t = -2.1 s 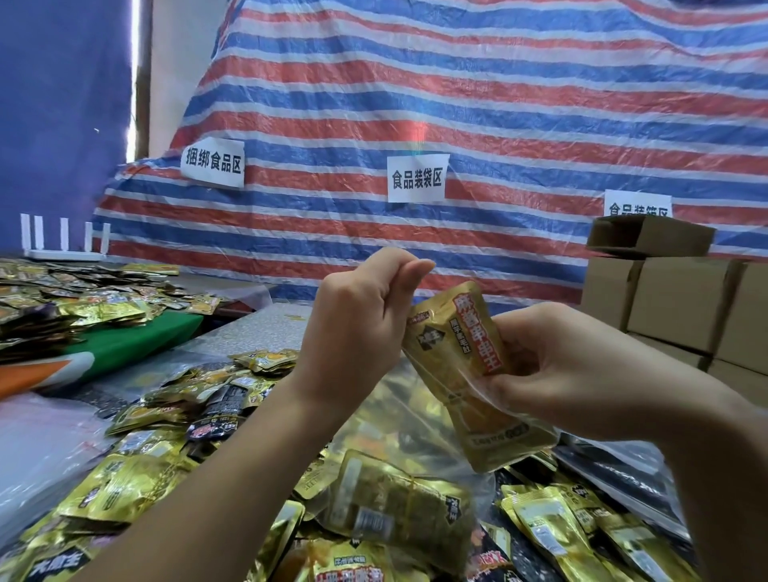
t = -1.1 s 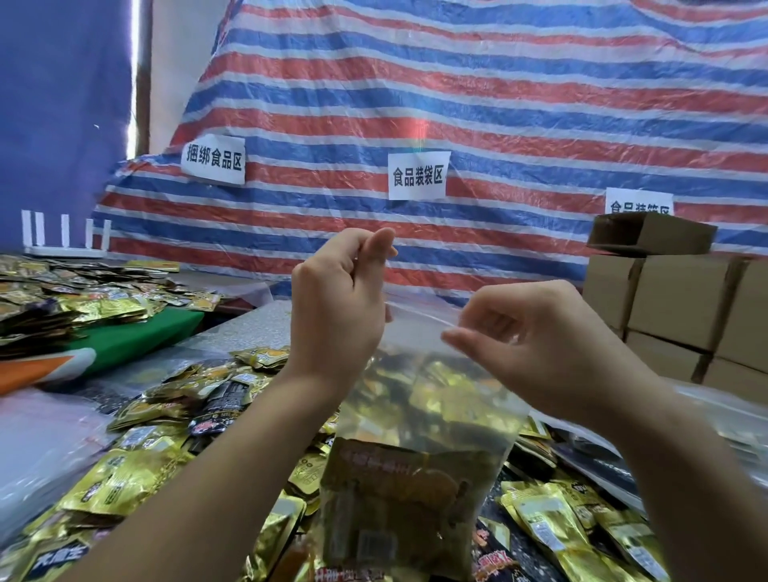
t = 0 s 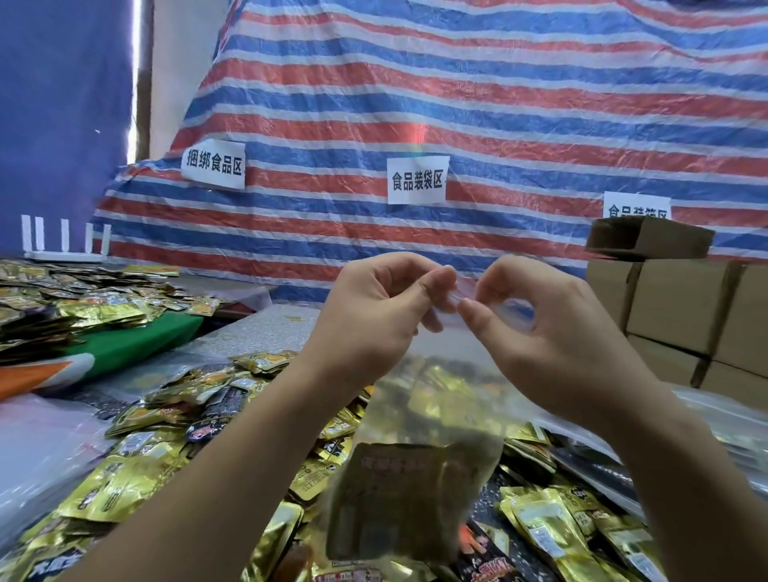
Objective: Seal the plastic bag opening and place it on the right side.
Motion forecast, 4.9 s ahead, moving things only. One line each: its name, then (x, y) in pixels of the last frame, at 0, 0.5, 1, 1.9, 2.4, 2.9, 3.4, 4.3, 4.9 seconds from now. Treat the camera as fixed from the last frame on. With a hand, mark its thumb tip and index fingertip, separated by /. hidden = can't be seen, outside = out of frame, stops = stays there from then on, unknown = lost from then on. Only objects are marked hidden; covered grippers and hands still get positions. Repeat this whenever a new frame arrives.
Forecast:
clear zip plastic bag: (426, 420) (476, 424) (470, 425) (483, 434) (470, 436) (470, 437) (466, 443) (493, 459) (449, 488)
golden snack packet with barcode: (390, 532) (433, 541) (397, 529) (415, 539) (402, 541) (415, 550) (403, 547) outside outside
golden snack packet with red lettering: (408, 482) (463, 494) (423, 489) (436, 504) (430, 500) (439, 508) (428, 507) (452, 553) outside
left hand: (448, 270)/(456, 290) (446, 259)/(454, 285) (458, 269)/(469, 300) (464, 275)/(470, 308) (463, 274)/(467, 305) (459, 282)/(462, 314) (446, 288)/(449, 313) (469, 240)/(470, 282) (413, 219)/(420, 269)
right hand: (459, 301)/(472, 315) (476, 280)/(490, 301) (465, 290)/(467, 310) (468, 286)/(471, 313) (464, 291)/(469, 314) (459, 294)/(464, 319) (457, 302)/(463, 323) (485, 271)/(500, 301) (513, 301)/(521, 336)

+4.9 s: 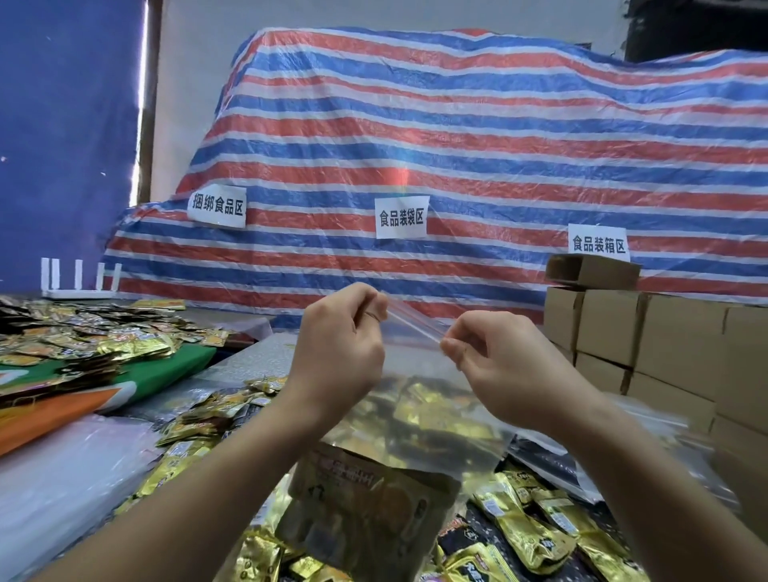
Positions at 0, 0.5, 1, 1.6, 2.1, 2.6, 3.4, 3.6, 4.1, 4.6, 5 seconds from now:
clear zip plastic bag: (402, 438) (391, 425) (396, 435) (414, 450) (406, 450) (398, 452) (370, 426) (373, 432) (385, 427) (405, 444) (439, 444)
golden snack packet with barcode: (350, 542) (348, 523) (361, 536) (361, 542) (354, 540) (346, 540) (312, 512) (312, 520) (337, 513) (366, 525) (397, 516)
golden snack packet with red lettering: (376, 494) (370, 481) (382, 494) (385, 503) (379, 499) (370, 501) (336, 474) (335, 482) (357, 477) (386, 490) (417, 487)
left hand: (381, 295)/(385, 322) (380, 295)/(385, 322) (397, 298)/(399, 326) (408, 325)/(418, 340) (395, 317)/(405, 331) (391, 316)/(401, 338) (342, 292)/(353, 305) (345, 293)/(356, 304) (374, 303)/(383, 321) (396, 316)/(411, 329) (427, 315)/(444, 336)
right hand: (437, 338)/(440, 357) (403, 316)/(404, 326) (403, 319)/(403, 333) (407, 330)/(411, 345) (407, 329)/(412, 344) (403, 333)/(407, 348) (454, 375)/(460, 390) (458, 375)/(464, 391) (417, 345)/(423, 353) (425, 348)/(435, 366) (419, 407)/(426, 383)

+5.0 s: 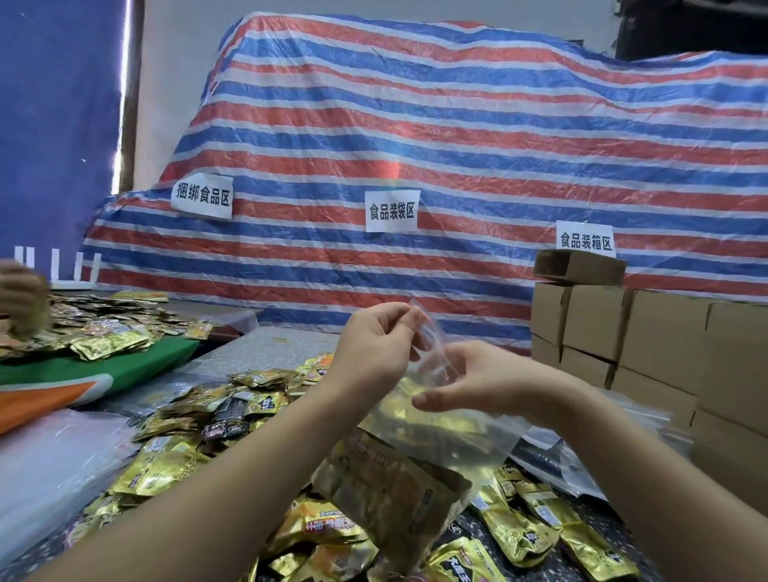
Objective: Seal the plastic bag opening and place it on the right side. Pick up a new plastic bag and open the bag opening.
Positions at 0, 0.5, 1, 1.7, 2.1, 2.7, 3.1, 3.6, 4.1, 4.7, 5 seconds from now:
clear zip plastic bag: (420, 438) (431, 425) (554, 339) (569, 397) (554, 401) stops
golden snack packet with barcode: (378, 512) (412, 487) (514, 359) (516, 399) (512, 401) (502, 404) stops
golden snack packet with red lettering: (400, 482) (434, 457) (524, 348) (527, 390) (523, 391) (512, 395) stops
clear zip plastic bag: hidden hidden hidden hidden hidden hidden hidden outside outside (283, 393) (339, 412)
left hand: (414, 306)/(430, 328) (418, 325)/(405, 310) (407, 378)/(412, 378) (421, 395)/(425, 392) (396, 393)/(409, 405) (287, 382)/(274, 426) (158, 399)/(131, 406) (127, 434)/(111, 450) (109, 425)/(124, 438) (276, 341)/(282, 334) (358, 376)/(365, 380)
right hand: (404, 401)/(411, 377) (444, 366)/(427, 370) (562, 317)/(550, 313) (593, 394)/(634, 371) (496, 350)/(498, 364) (358, 377)/(368, 424) (348, 366)/(359, 415) (349, 387)/(351, 435) (346, 397)/(353, 447) (360, 389)/(349, 426) (405, 370)/(373, 396)

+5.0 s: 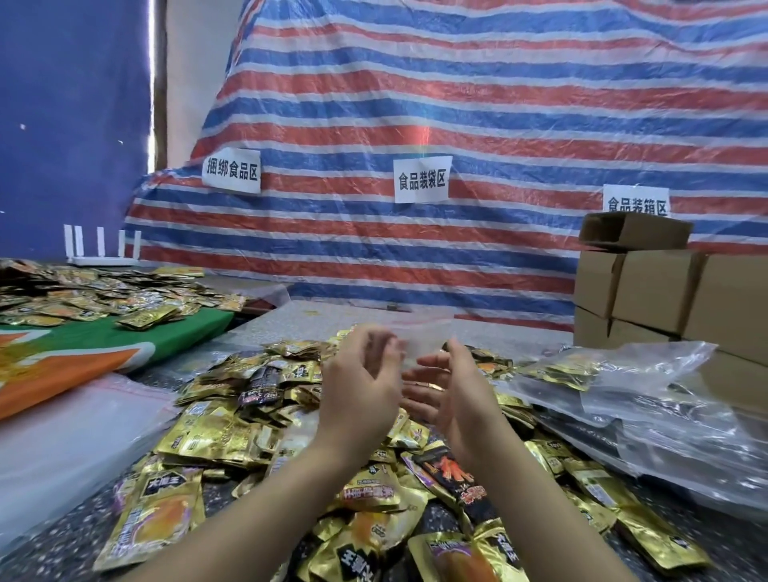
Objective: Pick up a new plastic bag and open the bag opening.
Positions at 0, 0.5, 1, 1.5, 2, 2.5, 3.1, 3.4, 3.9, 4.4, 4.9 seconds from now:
clear zip plastic bag: (378, 378) (448, 403) (459, 389) (465, 385) (464, 392) (472, 395) (448, 392) (446, 388) (461, 404) (461, 387) (401, 361)
left hand: (396, 342)/(403, 346) (460, 439)/(447, 421) (446, 404)/(442, 405) (450, 406)/(439, 410) (447, 416)/(434, 420) (439, 419)/(438, 424) (397, 372)/(399, 396) (388, 363)/(393, 385) (469, 445)/(459, 379) (411, 397)/(414, 404) (346, 341)/(337, 365)
right hand: (445, 338)/(411, 365) (455, 382)/(438, 391) (446, 405)/(443, 401) (448, 396)/(436, 397) (445, 403)/(435, 402) (440, 409)/(432, 415) (484, 387)/(477, 397) (490, 397)/(491, 390) (485, 400)/(481, 423) (501, 373)/(478, 407) (506, 375)/(476, 411)

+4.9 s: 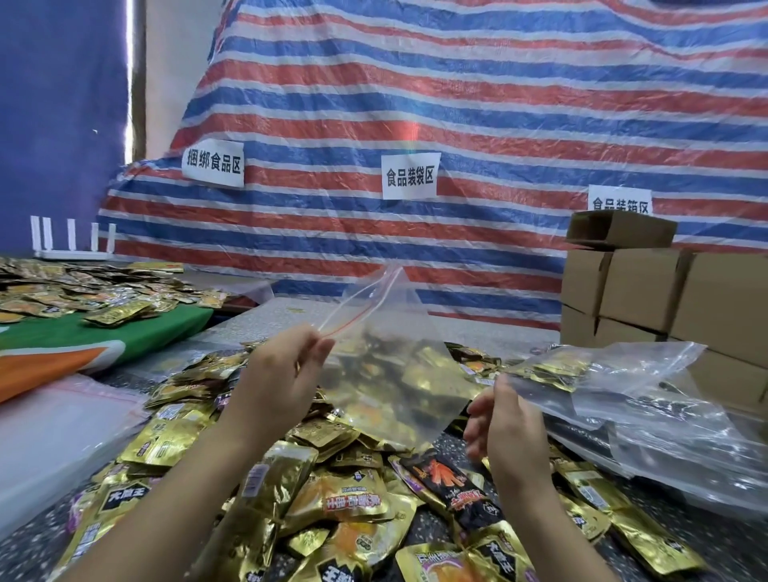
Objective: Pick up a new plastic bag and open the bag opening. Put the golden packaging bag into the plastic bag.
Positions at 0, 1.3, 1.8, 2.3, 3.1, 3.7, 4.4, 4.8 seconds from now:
clear zip plastic bag: (390, 360) (332, 400) (336, 404) (357, 398) (375, 425) (383, 444) (388, 447) (397, 453)
golden snack packet: hidden hidden hidden (341, 323) (371, 248) (365, 344) (394, 374) (406, 397)
left hand: (330, 339)/(321, 364) (297, 358)/(283, 393) (297, 360)/(283, 396) (296, 357)/(287, 398) (317, 365)/(304, 405) (326, 368)/(313, 406) (331, 363)/(318, 396) (346, 369)/(340, 385)
right hand: (499, 374)/(468, 412) (333, 334)/(332, 341) (323, 350)/(327, 349) (338, 322)/(327, 327) (364, 263)/(360, 245) (374, 358)/(359, 331) (392, 372)/(378, 362) (399, 399)/(388, 387)

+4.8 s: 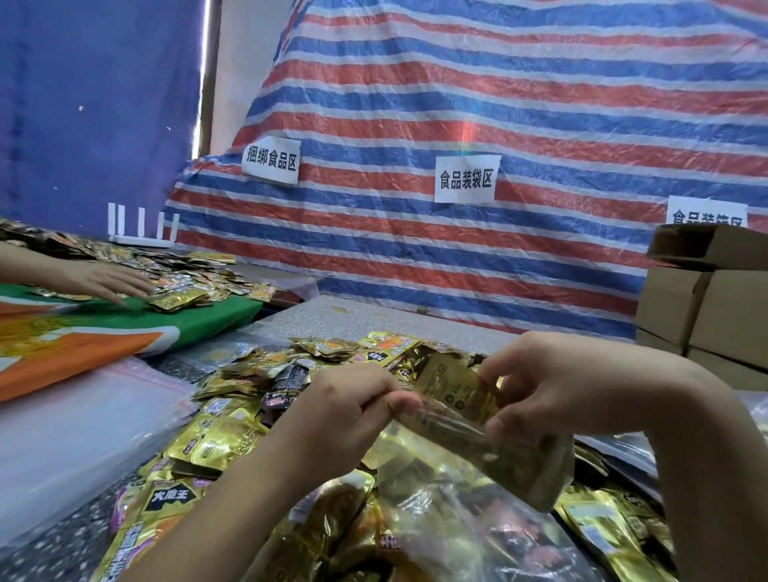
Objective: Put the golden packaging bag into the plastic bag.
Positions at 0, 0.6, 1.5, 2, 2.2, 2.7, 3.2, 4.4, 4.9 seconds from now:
clear zip plastic bag: (474, 498) (440, 436) (459, 365) (432, 359) (421, 352) (409, 346) (406, 349) (413, 365) (413, 367)
golden snack packet: (486, 430) (431, 459) (447, 430) (407, 419) (377, 412) (364, 410) (360, 416) (367, 422) (366, 424)
golden snack packet: hidden hidden hidden hidden hidden hidden hidden (510, 241) (493, 230)
left hand: (417, 388)/(404, 404) (409, 321)/(401, 336) (429, 242)/(428, 266) (415, 238)/(407, 264) (397, 224)/(391, 254) (384, 214)/(377, 247) (381, 213)/(374, 248) (399, 220)/(393, 263) (395, 221)/(393, 264)
right hand: (477, 431)/(462, 414) (456, 342)/(479, 374) (513, 258)/(513, 255) (485, 274)/(485, 283) (544, 252)/(531, 264) (430, 340)/(421, 343) (350, 435)/(359, 413) (520, 236)/(491, 236) (502, 233)/(470, 228)

